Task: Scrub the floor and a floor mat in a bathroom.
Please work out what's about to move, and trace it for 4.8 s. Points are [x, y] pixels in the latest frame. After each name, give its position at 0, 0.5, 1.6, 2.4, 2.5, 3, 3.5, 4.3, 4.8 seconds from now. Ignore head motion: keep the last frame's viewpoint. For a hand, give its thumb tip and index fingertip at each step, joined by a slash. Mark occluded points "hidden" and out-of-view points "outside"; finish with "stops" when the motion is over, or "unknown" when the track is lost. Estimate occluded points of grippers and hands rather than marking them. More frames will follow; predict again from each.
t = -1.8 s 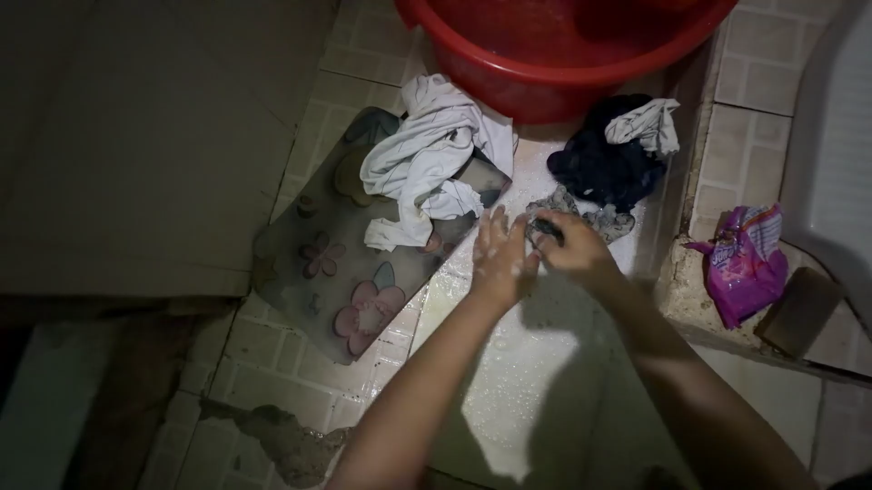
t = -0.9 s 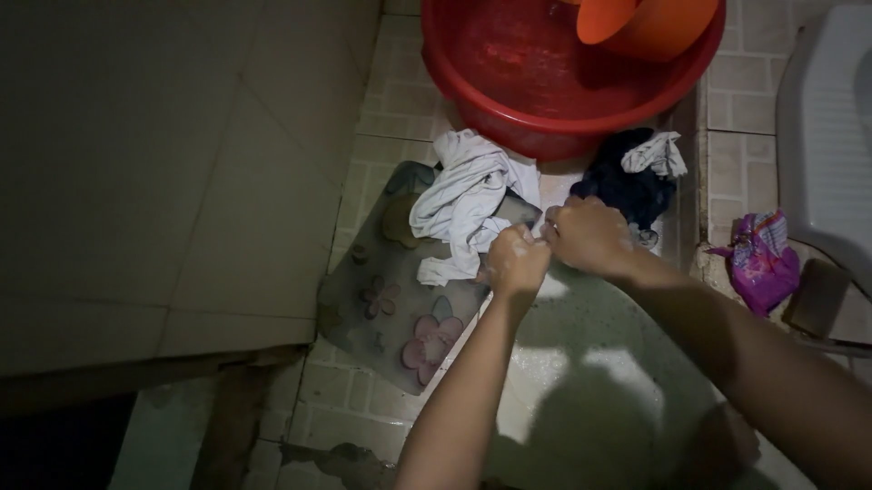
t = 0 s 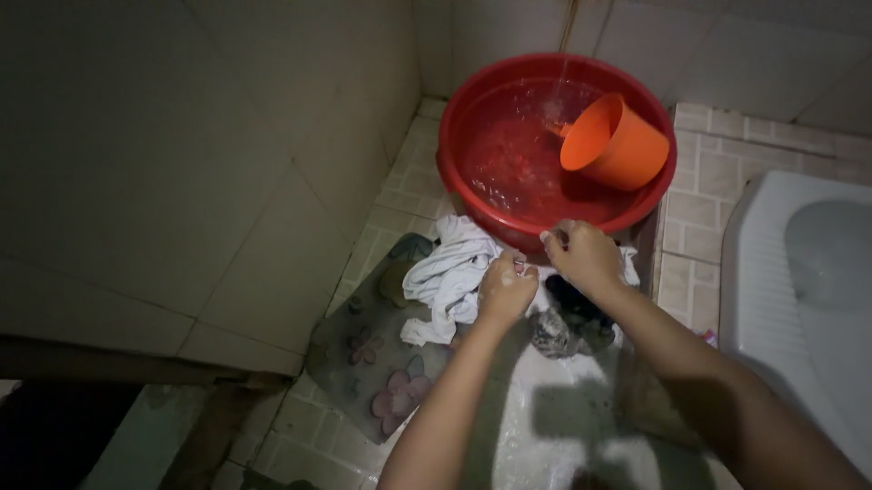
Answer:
orange water dipper: [612, 143] [612, 143] [557, 148] [517, 160] [514, 163] [488, 178] [470, 190] [443, 223] [455, 229]
left hand: [530, 270]/[520, 260] [532, 240]/[522, 229] [515, 223]/[515, 219] [495, 250]/[500, 245] [493, 247]/[500, 245] [474, 246]/[480, 243] [462, 248]/[478, 241] [376, 258]/[411, 243] [438, 305]/[439, 299]
right hand: [545, 237]/[555, 236] [552, 202]/[564, 204] [580, 170]/[583, 168] [531, 209]/[520, 216] [523, 212]/[513, 216] [487, 232]/[480, 231] [465, 238]/[462, 234] [491, 205]/[500, 207] [485, 200]/[495, 194]

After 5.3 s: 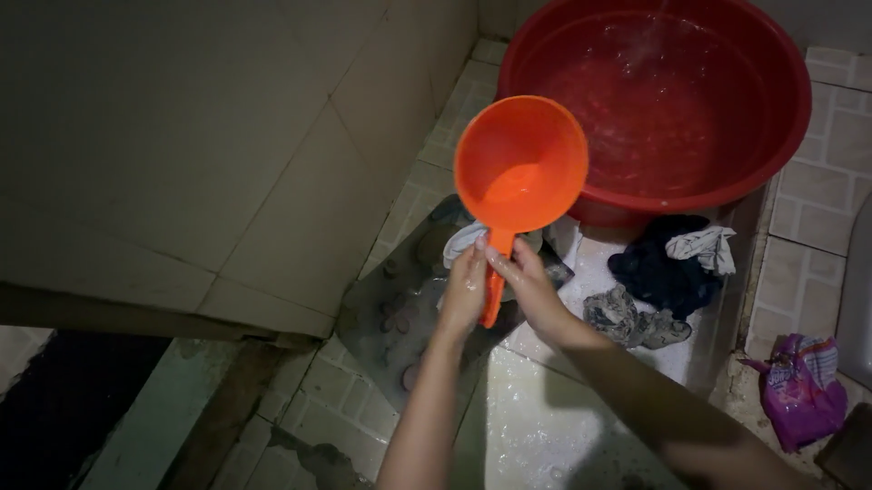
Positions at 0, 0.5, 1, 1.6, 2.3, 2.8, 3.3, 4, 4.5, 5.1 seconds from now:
orange water dipper: [519, 173] [662, 122] [672, 151] [624, 133] [612, 143] [618, 153] [611, 153] [613, 111] [647, 123] [623, 143]
left hand: [479, 240]/[503, 248] [555, 247]/[580, 263] [578, 252]/[598, 268] [536, 248]/[551, 262] [527, 252]/[539, 245] [536, 256]/[548, 254] [535, 262]/[546, 264] [557, 270]/[560, 265] [565, 260]/[575, 256] [555, 260]/[567, 259]
right hand: [497, 251]/[488, 242] [638, 187]/[667, 174] [652, 204]/[680, 201] [559, 225]/[599, 204] [529, 239]/[535, 241] [528, 256]/[527, 258] [532, 257]/[536, 238] [563, 203]/[572, 203] [617, 201]/[659, 180] [604, 195]/[641, 179]

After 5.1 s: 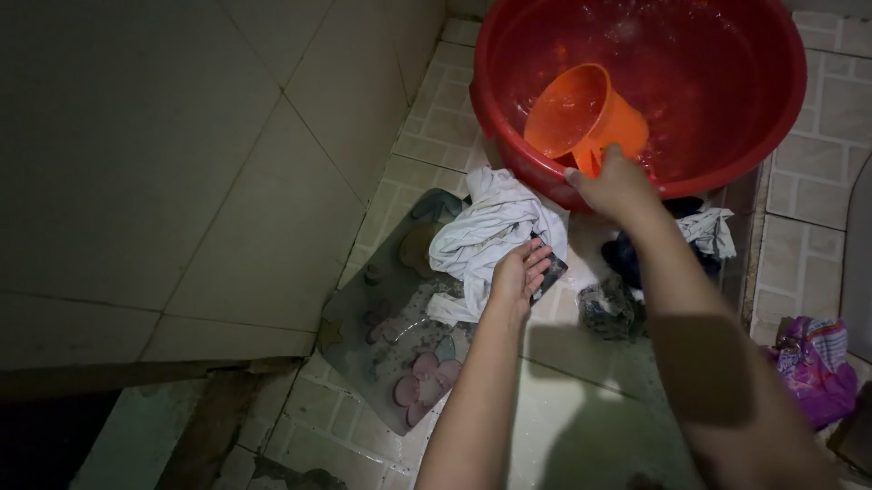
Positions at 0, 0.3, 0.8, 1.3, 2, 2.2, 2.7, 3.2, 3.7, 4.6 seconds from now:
orange water dipper: [586, 120] [570, 102] [586, 111] [584, 127] [579, 135] [573, 137] [579, 108] [579, 102] [580, 122] [598, 110]
large white cloth: [488, 237] [488, 237] [488, 237] [488, 237] [488, 237] [488, 237] [488, 237] [488, 237] [477, 252] [500, 298]
left hand: [528, 244]/[541, 241] [528, 245]/[541, 242] [515, 245]/[530, 242] [506, 251]/[525, 247] [506, 255]/[519, 255] [511, 263]/[518, 260] [517, 264]/[501, 258] [525, 262]/[513, 201] [520, 258]/[501, 242] [513, 302]/[524, 271]
right hand: [571, 175]/[607, 156] [545, 185]/[570, 182] [522, 211]/[545, 213] [510, 227]/[534, 226] [505, 241]/[511, 245] [509, 242]/[519, 245] [524, 229]/[530, 224] [566, 197]/[612, 172] [566, 173]/[594, 176] [544, 222]/[566, 217]

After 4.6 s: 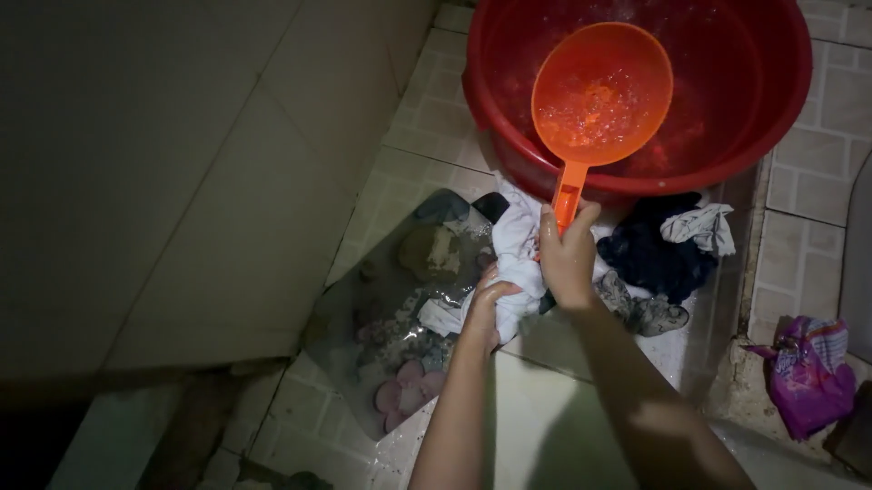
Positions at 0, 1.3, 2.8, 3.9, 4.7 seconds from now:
orange water dipper: [599, 102] [572, 131] [615, 109] [578, 102] [587, 123]
large white cloth: [510, 272] [477, 287] [487, 264] [491, 258] [484, 253]
left hand: [513, 288]/[524, 259] [516, 283]/[510, 253] [464, 241]/[451, 238] [502, 247]/[479, 238] [527, 304]/[510, 262]
right hand: [546, 210]/[567, 206] [517, 242]/[515, 230] [595, 189]/[628, 150] [546, 211]/[565, 202] [522, 234]/[539, 235]

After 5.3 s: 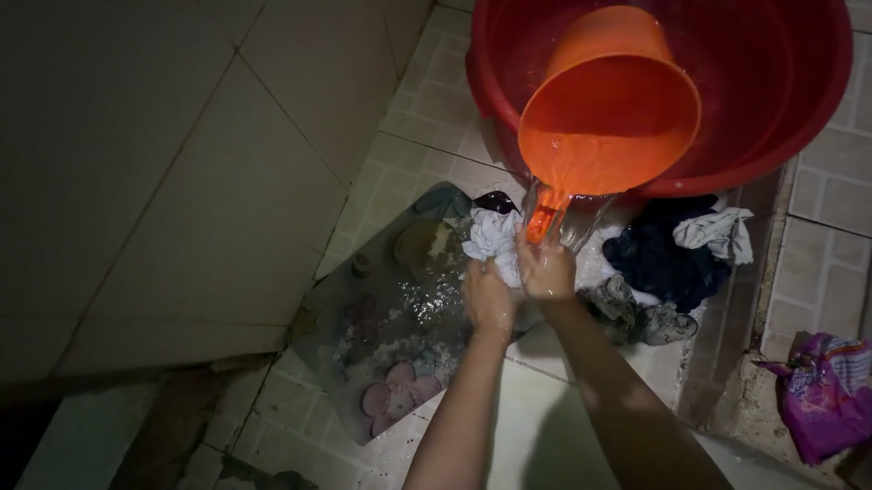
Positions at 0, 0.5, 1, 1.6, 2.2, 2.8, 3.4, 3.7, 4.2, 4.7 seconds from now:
orange water dipper: [608, 112] [601, 120] [618, 96] [625, 104] [607, 116] stops
large white cloth: [495, 245] [501, 249] [510, 259] [512, 274] [501, 274] [450, 266] [464, 287] [461, 288] [411, 191] [411, 191]
left hand: [500, 282]/[491, 271] [529, 293]/[496, 267] [526, 285]/[508, 281] [509, 290]/[506, 272] [474, 277]/[484, 270] [410, 263]/[426, 251] [390, 273]/[432, 259] [394, 271]/[433, 260] [372, 250]/[395, 235] [466, 328]/[443, 300]
right hand: [517, 232]/[530, 232] [521, 235]/[524, 239] [544, 227]/[538, 240] [623, 252]/[571, 225] [529, 266]/[515, 252] [504, 266]/[485, 256] [478, 279]/[486, 246] [485, 271]/[475, 260] [458, 237]/[445, 222] [496, 283]/[511, 254]

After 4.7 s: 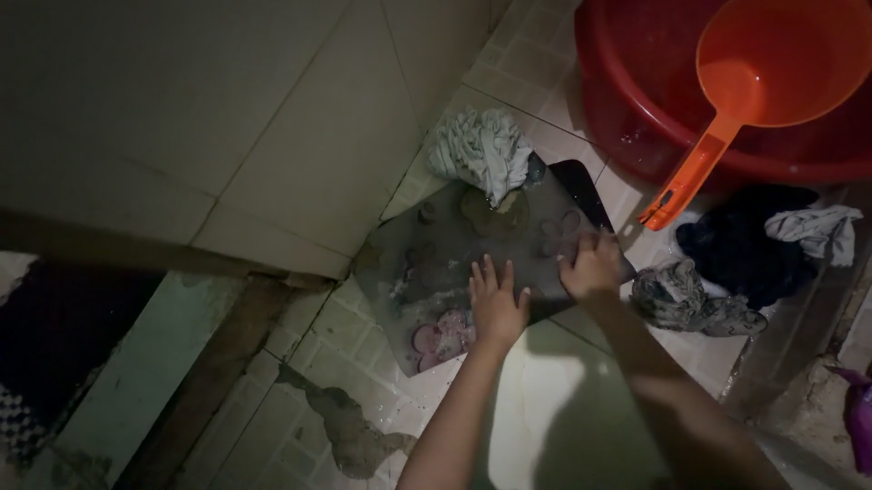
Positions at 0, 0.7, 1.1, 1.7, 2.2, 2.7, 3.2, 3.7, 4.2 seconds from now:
gray floral floor mat: [477, 261] [472, 321] [468, 333] [476, 328] [474, 332] [482, 352] [498, 309] [516, 304] [518, 291]
left hand: [526, 292]/[507, 262] [487, 326]/[474, 314] [517, 353]/[501, 324] [462, 333]/[465, 315] [393, 330]/[366, 317] [378, 306]/[379, 285] [383, 257]/[378, 235] [393, 362]/[393, 343] [384, 348]/[384, 334]
right hand: [560, 256]/[583, 229] [558, 355]/[561, 348] [562, 327]/[568, 332] [562, 295]/[554, 290] [563, 307]/[556, 295] [600, 313]/[588, 296] [639, 264]/[628, 248] [639, 358]/[660, 342] [635, 359]/[615, 351]

